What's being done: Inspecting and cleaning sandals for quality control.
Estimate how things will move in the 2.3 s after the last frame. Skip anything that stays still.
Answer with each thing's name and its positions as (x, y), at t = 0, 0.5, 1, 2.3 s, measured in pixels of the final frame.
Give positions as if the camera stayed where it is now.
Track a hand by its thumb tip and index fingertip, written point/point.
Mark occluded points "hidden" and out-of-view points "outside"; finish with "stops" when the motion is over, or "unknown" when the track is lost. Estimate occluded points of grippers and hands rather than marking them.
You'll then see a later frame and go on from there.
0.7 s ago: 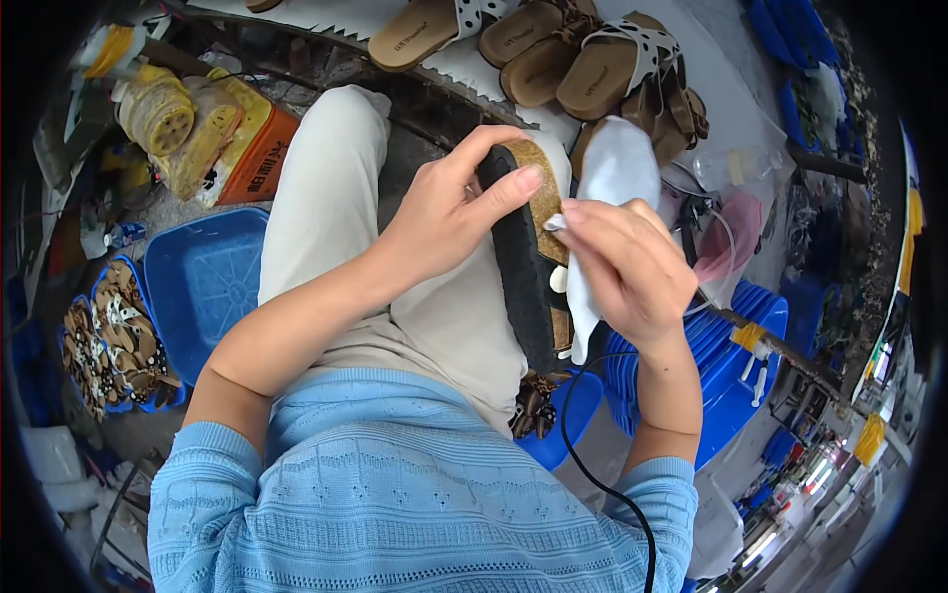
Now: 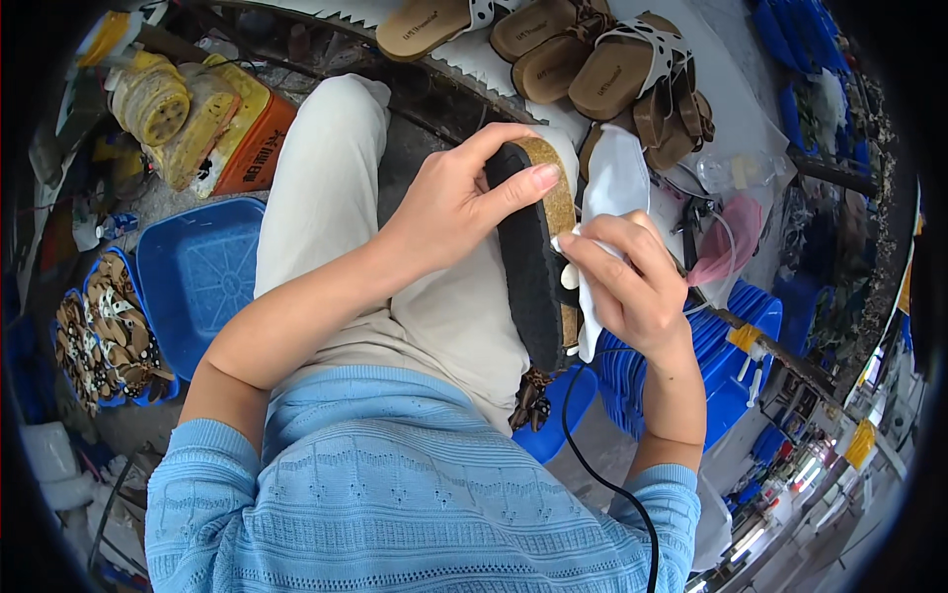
black polka-dot sandal with cork sole: (541, 252) (546, 253) (536, 248) (617, 282)
white cleaning cloth: (610, 205) (611, 196) (641, 231) hidden
left hand: (540, 180)/(534, 151) (551, 181)/(543, 149) (533, 172)/(530, 145) (541, 232)/(538, 185)
right hand: (585, 254)/(577, 230) (582, 247)/(580, 234) (692, 218)/(687, 202) (635, 370)/(634, 334)

